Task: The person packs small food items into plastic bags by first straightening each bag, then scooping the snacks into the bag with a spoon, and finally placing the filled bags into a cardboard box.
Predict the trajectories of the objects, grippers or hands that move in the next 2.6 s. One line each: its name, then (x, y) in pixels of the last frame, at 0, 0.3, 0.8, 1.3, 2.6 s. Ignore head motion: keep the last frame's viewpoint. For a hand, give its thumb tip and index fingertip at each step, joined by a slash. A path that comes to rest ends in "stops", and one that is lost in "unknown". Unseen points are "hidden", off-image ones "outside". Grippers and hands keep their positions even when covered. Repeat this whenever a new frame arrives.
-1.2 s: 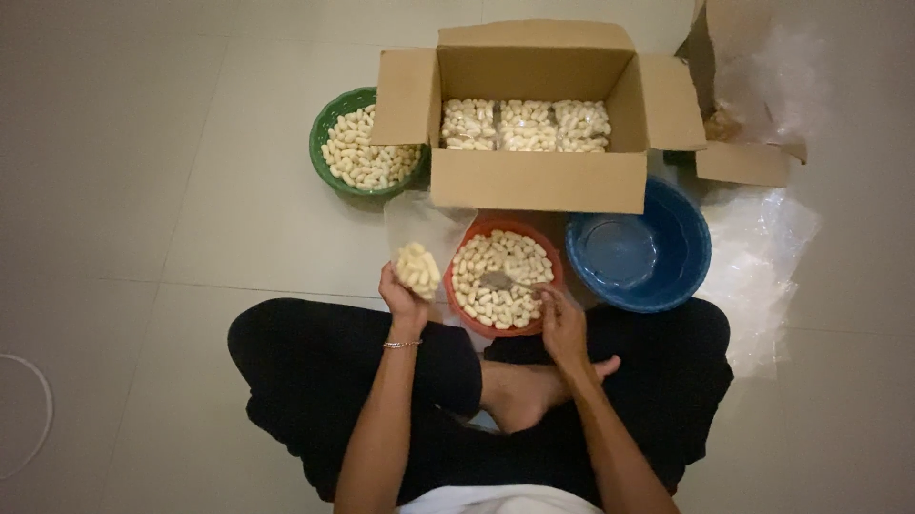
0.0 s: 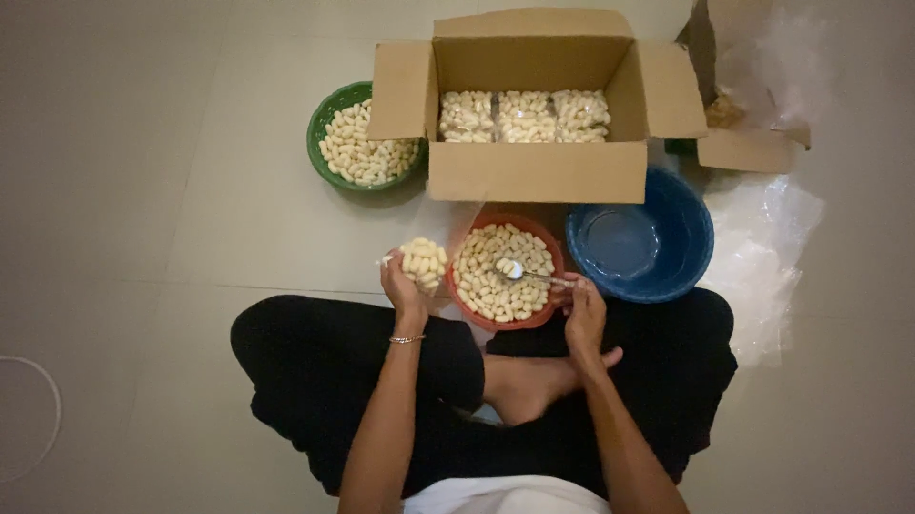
clear plastic bag of snacks: (429, 251) (428, 251) (447, 258) (470, 256) (426, 240)
metal spoon: (535, 276) (541, 273) (568, 234) (591, 226) (504, 281)
left hand: (396, 251)/(395, 246) (391, 252)/(391, 248) (404, 250)/(404, 245) (424, 245)/(423, 240) (398, 246)/(415, 242)
right hand: (581, 283)/(564, 276) (589, 280)/(572, 273) (627, 236)/(608, 231) (662, 221)/(634, 221) (537, 285)/(525, 278)

